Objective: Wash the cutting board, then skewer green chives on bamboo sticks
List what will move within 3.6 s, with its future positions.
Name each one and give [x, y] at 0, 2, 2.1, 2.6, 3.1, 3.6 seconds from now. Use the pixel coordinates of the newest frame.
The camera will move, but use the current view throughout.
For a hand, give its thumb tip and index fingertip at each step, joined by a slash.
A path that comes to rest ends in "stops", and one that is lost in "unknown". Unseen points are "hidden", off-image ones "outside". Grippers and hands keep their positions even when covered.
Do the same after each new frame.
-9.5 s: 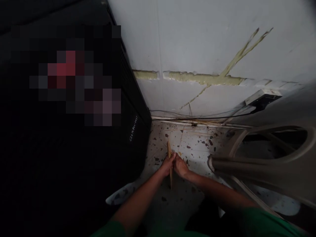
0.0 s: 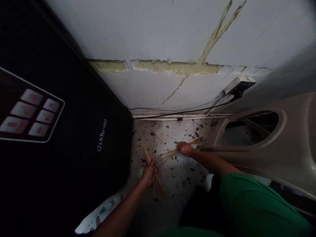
bundle of bamboo skewers: [153, 170] [165, 148] [164, 145] [164, 126] [164, 130] [160, 126]
left hand: [155, 157]/[153, 165] [163, 131]/[164, 139] [162, 129]/[164, 136] [172, 121]/[171, 125] [171, 128]/[166, 128] [165, 120]/[162, 118]
right hand: [180, 149]/[179, 148] [165, 148]/[163, 146] [166, 145]/[163, 143] [163, 133]/[160, 123] [166, 134]/[163, 128] [164, 134]/[161, 127]

